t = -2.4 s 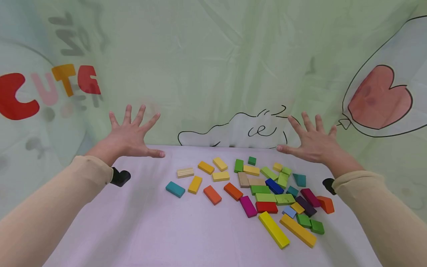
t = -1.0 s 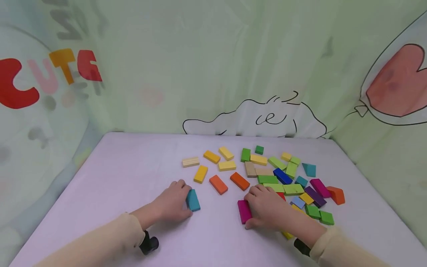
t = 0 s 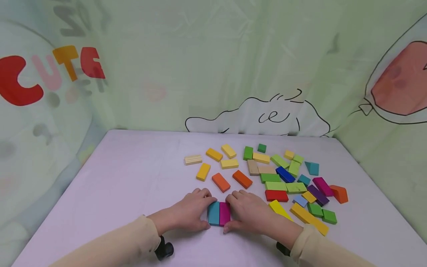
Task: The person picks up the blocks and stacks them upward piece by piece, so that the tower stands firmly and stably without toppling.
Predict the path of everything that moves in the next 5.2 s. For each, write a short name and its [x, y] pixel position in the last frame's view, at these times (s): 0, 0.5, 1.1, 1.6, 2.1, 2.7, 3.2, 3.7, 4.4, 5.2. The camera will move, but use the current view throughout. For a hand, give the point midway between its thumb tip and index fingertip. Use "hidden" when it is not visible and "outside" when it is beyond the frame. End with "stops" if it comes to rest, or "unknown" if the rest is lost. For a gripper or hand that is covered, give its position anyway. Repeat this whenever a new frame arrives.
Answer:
golden yellow rectangular block: [204, 171] [204, 173] [200, 181] [203, 213] stops
dark orange rectangular block: [242, 179] [240, 179] [243, 186] [236, 214] stops
orange rectangular block: [221, 182] [221, 182] [221, 182] [221, 182] [221, 182] [221, 182] [221, 182] [221, 182] [215, 192] [210, 197]
left hand: [224, 214] [216, 180] [211, 183] [216, 215] [220, 216] [221, 215] [222, 215] [214, 210] stops
right hand: [235, 217] [250, 184] [255, 188] [246, 216] [239, 217] [237, 216] [237, 216] [239, 191] [229, 193] [225, 196]

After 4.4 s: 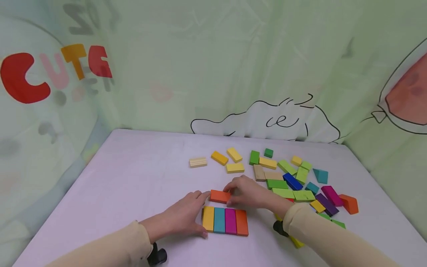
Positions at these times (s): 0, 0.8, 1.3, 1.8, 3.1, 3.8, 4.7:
pale yellow rectangular block: [235, 168] [235, 168] [235, 168] [234, 168] [238, 202] stops
right hand: [235, 198] [231, 202] [231, 198] [246, 172] [255, 203] [252, 206] [251, 205]

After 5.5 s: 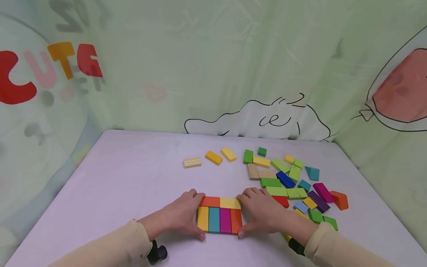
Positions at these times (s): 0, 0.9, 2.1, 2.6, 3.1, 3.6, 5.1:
golden yellow rectangular block: [213, 157] [213, 157] [213, 158] [220, 169] [227, 178] [228, 177] [209, 238]
right hand: [246, 216] [246, 217] [229, 157] [228, 172] [243, 181] [244, 180] [230, 246]

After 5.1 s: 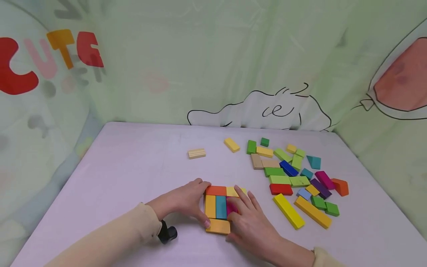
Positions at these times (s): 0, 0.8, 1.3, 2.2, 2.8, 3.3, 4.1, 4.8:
pale yellow rectangular block: [232, 145] [232, 145] [232, 145] [232, 145] [231, 146] [230, 162] [256, 206] [243, 227]
right hand: [238, 233] [239, 233] [238, 233] [252, 197] [243, 145] [244, 164] [271, 207] [261, 231]

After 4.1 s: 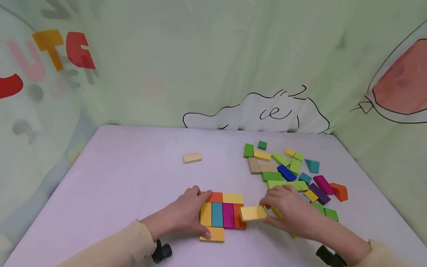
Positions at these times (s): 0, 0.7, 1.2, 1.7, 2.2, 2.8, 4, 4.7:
pale yellow rectangular block: [253, 214] [240, 235] [237, 235] stops
right hand: [269, 214] [258, 239] [255, 240] [255, 241] [255, 240] [258, 222] [265, 175] [262, 175]

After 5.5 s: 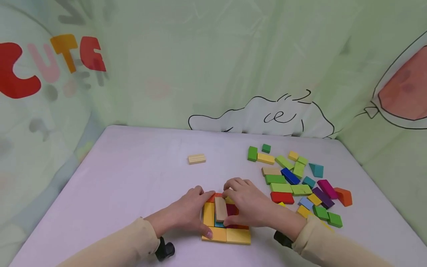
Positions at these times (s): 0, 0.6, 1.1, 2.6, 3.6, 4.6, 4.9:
plain wooden block: [271, 171] [271, 171] [271, 171] [247, 173] [239, 209] [240, 216] [239, 216]
right hand: [234, 210] [227, 215] [238, 201] [258, 173] [251, 208] [251, 218] [251, 218]

